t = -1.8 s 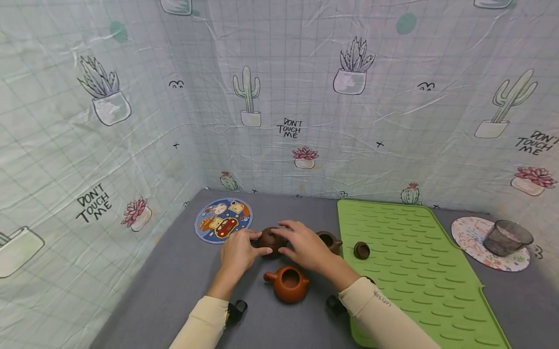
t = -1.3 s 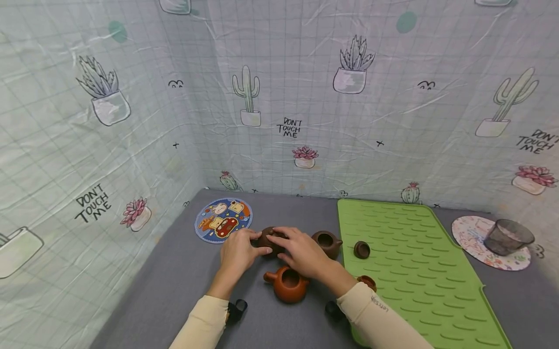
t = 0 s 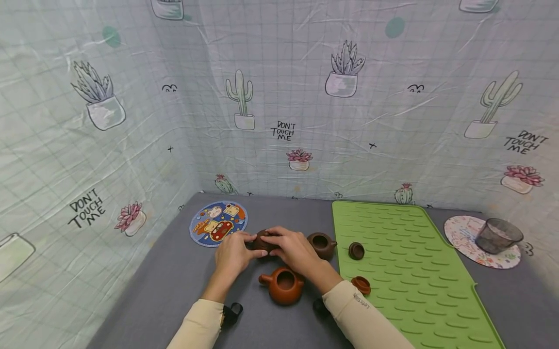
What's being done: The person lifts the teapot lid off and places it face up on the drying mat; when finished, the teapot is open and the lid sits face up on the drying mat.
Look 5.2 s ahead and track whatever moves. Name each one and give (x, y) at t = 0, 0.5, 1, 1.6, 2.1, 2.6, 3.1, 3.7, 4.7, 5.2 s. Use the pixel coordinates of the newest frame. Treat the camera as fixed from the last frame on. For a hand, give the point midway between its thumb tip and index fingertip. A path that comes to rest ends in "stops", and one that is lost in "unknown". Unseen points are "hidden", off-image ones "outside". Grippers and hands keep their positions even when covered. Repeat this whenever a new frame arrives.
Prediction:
dark brown teapot lid: (266, 237) (267, 236) (267, 233) (267, 232) (272, 230) (288, 223) (306, 213) (330, 205) (349, 203) (355, 208)
right hand: (262, 246) (263, 245) (264, 242) (265, 241) (270, 233) (289, 219) (307, 217) (331, 211) (352, 209) (357, 214)

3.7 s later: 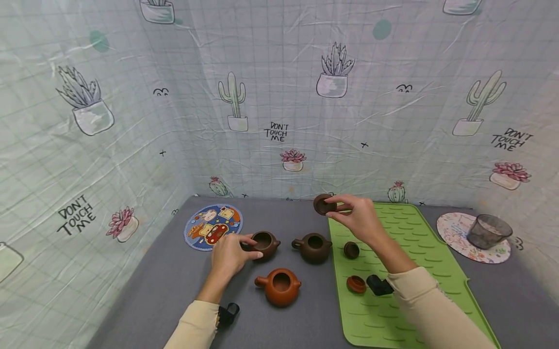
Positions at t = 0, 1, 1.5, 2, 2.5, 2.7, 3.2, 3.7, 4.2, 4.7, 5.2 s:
dark brown teapot lid: (324, 204) (342, 202) (349, 206) (349, 214) (348, 219) (347, 223) (345, 231) stops
right hand: (325, 210) (345, 207) (351, 212) (351, 219) (350, 224) (349, 227) (346, 234) stops

